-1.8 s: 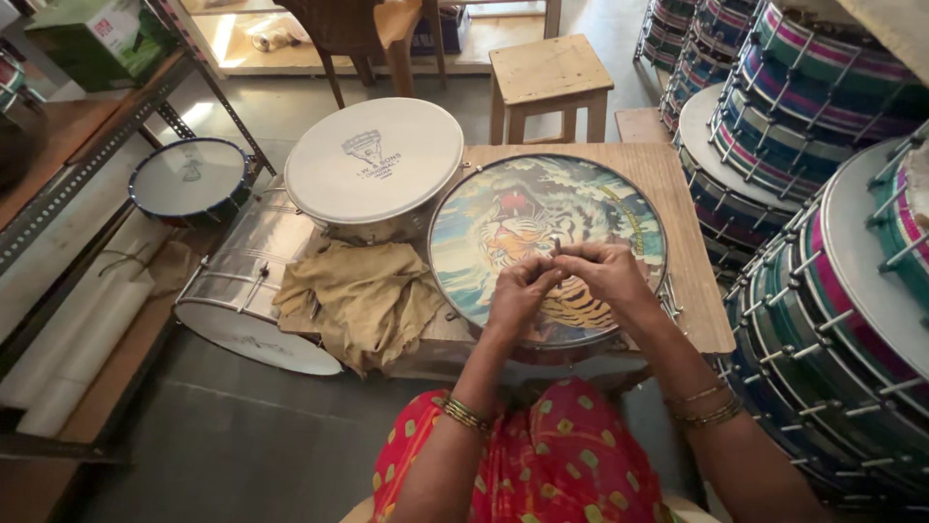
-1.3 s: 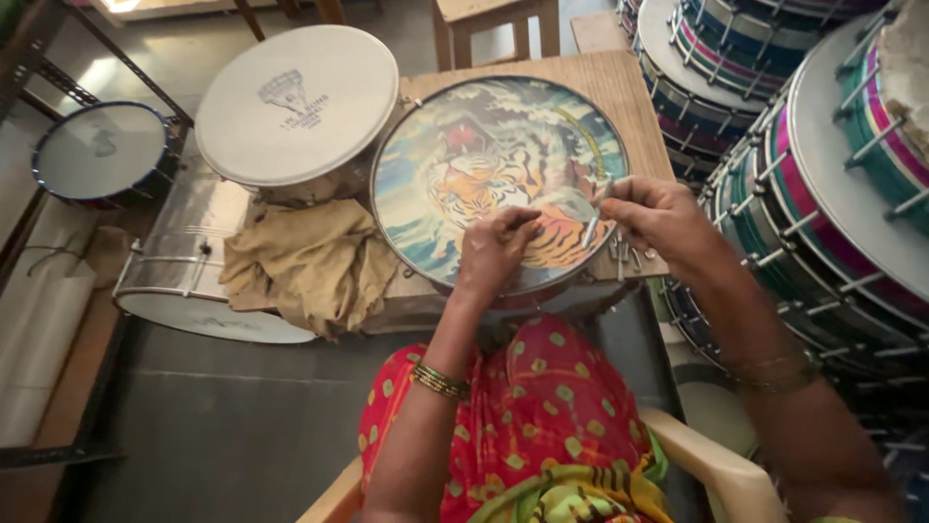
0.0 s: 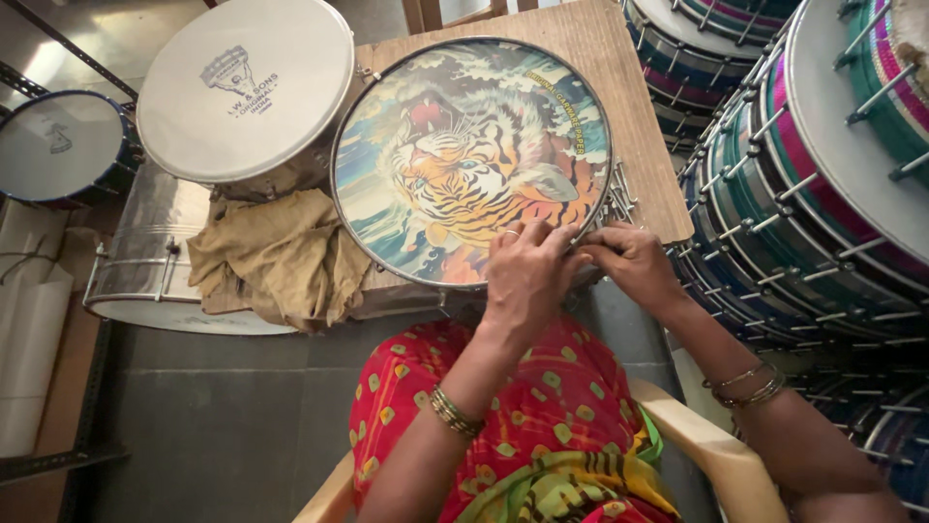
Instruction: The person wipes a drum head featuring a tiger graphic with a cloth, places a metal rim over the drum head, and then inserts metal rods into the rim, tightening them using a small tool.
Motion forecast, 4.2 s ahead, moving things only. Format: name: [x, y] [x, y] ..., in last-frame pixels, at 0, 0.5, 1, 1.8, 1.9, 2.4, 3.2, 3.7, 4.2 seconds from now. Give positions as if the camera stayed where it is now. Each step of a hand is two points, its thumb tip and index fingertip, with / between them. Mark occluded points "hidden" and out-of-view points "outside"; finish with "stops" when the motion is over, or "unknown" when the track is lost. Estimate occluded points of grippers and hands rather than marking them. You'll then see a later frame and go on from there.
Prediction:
left hand: [582, 256]/[573, 227] [582, 248]/[570, 238] [590, 253]/[566, 239] [575, 254]/[560, 245] [576, 255]/[560, 247] [584, 254]/[563, 249] [586, 243]/[569, 241] [586, 245]/[568, 245] [579, 245]/[561, 245]
right hand: [586, 249]/[581, 242] [594, 261]/[587, 252] [616, 215]/[606, 210] [582, 270]/[579, 267] [578, 268]/[577, 264] [574, 262]/[567, 257] [581, 264]/[562, 258] [579, 264]/[561, 250] [579, 268]/[561, 258]

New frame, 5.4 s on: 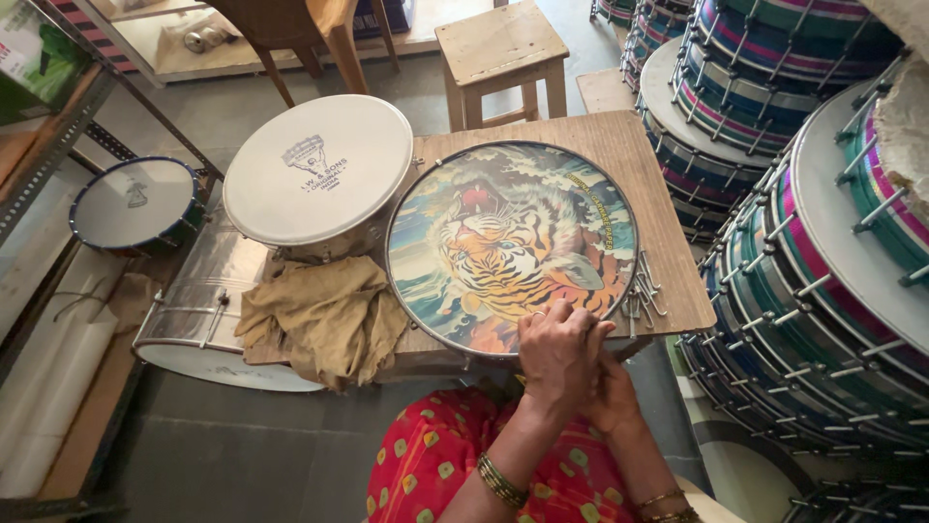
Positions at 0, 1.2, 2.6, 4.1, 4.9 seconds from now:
right hand: [600, 344]/[584, 341] [604, 338]/[600, 361] [614, 338]/[601, 350] [607, 336]/[605, 364] [607, 337]/[604, 366]

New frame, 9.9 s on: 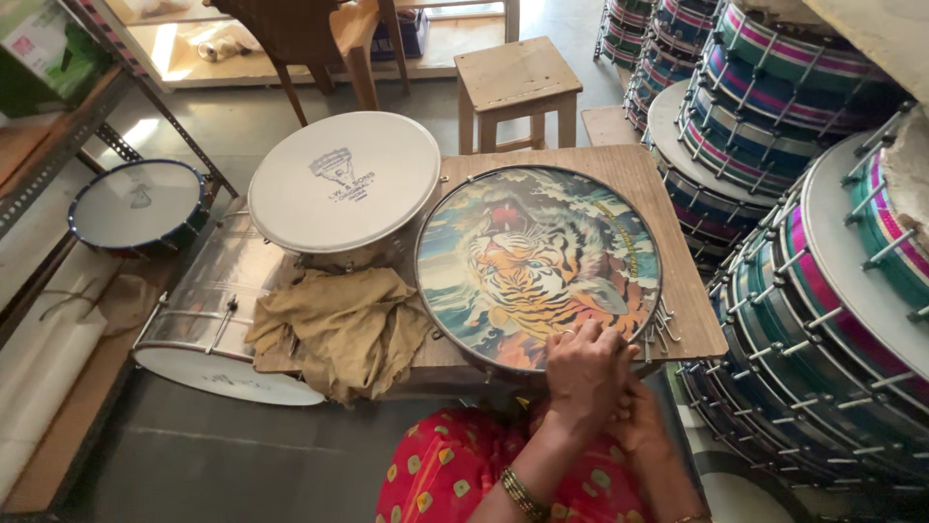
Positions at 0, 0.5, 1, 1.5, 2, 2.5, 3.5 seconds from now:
drum with tiger graphic head: [539, 269] [539, 269] [539, 269] [561, 263] [571, 261] [576, 262] [580, 270]
left hand: [636, 351]/[620, 343] [632, 354]/[615, 346] [612, 360]/[596, 354] [615, 362]/[605, 354] [620, 362]/[611, 353] [621, 362]/[612, 354] [611, 384]/[593, 350]
right hand: [628, 366]/[630, 389] [633, 369]/[625, 378] [615, 375]/[621, 399] [600, 387]/[604, 403] [599, 386]/[596, 404] [594, 385]/[595, 404] [733, 300]/[726, 298]

